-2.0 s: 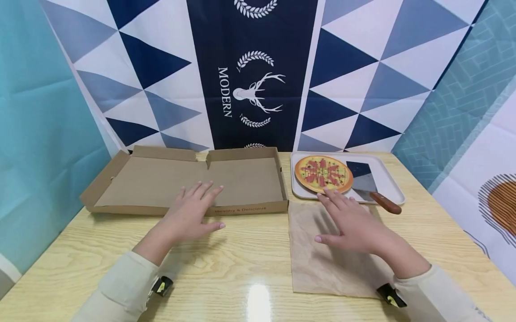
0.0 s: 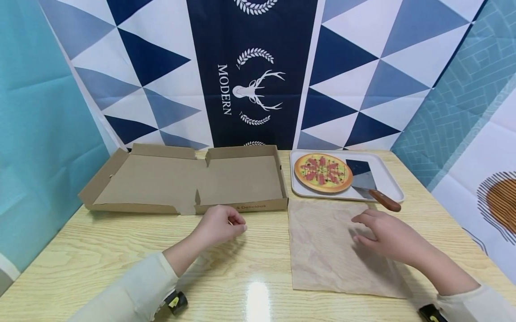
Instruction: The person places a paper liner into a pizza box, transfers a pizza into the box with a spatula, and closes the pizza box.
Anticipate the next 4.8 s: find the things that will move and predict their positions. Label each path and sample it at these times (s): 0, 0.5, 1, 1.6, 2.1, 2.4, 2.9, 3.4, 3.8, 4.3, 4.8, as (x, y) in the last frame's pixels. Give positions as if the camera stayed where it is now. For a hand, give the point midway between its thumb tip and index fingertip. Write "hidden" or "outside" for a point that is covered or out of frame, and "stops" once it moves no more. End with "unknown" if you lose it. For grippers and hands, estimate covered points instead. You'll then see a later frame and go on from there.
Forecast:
left hand: (253, 227) (267, 231) (282, 236) (291, 235) (299, 230) (299, 226) (299, 219) (301, 222) (303, 221) (301, 216) (296, 214)
right hand: (361, 231) (369, 230) (375, 233) (386, 234) (396, 230) (400, 225) (400, 224) (400, 224) (398, 227) (397, 225) (394, 226)

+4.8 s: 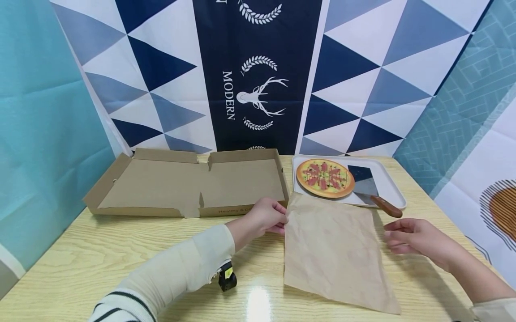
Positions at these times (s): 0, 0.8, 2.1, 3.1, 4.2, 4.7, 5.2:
brown paper liner: (333, 247) (320, 242) (300, 228) (287, 214) (274, 199) (269, 194) (264, 187)
left hand: (297, 219) (284, 214) (263, 206) (251, 196) (238, 187) (235, 186) (229, 182)
right hand: (396, 233) (386, 233) (360, 230) (339, 224) (324, 213) unknown

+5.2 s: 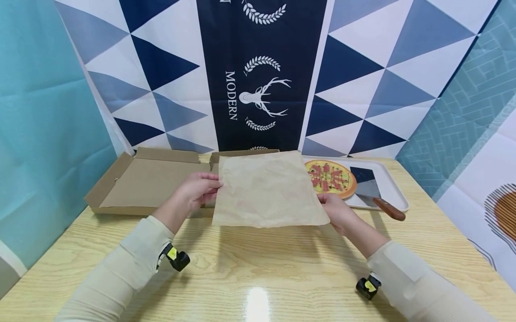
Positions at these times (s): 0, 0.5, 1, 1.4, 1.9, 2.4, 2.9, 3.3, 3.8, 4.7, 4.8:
brown paper liner: (265, 188) (256, 181) (251, 181) (249, 182) (246, 179) (243, 178) (243, 175) (244, 168) (245, 168) (249, 178) (248, 180)
left hand: (231, 182) (224, 178) (220, 179) (219, 179) (216, 174) (214, 169) (215, 163) (216, 156) (219, 151) (227, 158) (228, 160)

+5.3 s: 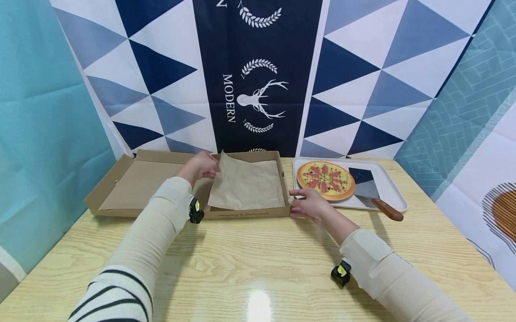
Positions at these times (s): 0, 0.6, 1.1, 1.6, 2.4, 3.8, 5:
left hand: (227, 167) (226, 173) (221, 178) (225, 182) (233, 183) (266, 190) (301, 187)
right hand: (297, 197) (297, 197) (297, 197) (296, 197) (305, 196) (352, 199) (378, 204)

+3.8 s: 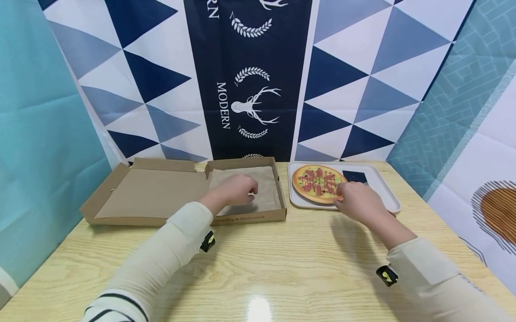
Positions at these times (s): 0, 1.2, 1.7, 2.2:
metal spatula with wooden handle: (357, 178) (357, 178) (364, 196) (365, 200)
left hand: (261, 195) (296, 191) (301, 191) (302, 188)
right hand: (346, 201) (371, 205) (378, 210) (388, 219)

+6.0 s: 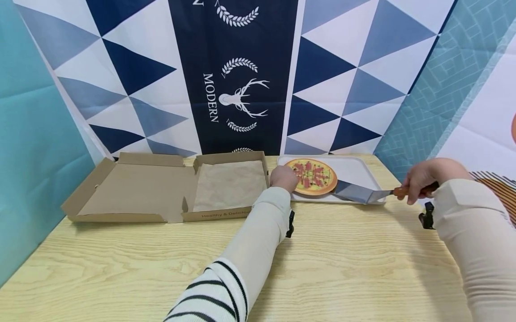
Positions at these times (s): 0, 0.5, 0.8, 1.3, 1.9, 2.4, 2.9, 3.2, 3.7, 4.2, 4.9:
metal spatula with wooden handle: hidden hidden (360, 193) (355, 191) (347, 190) (340, 188) (334, 186) stops
round pizza: (310, 177) (310, 177) (310, 177) (309, 175) (307, 175) (305, 171) stops

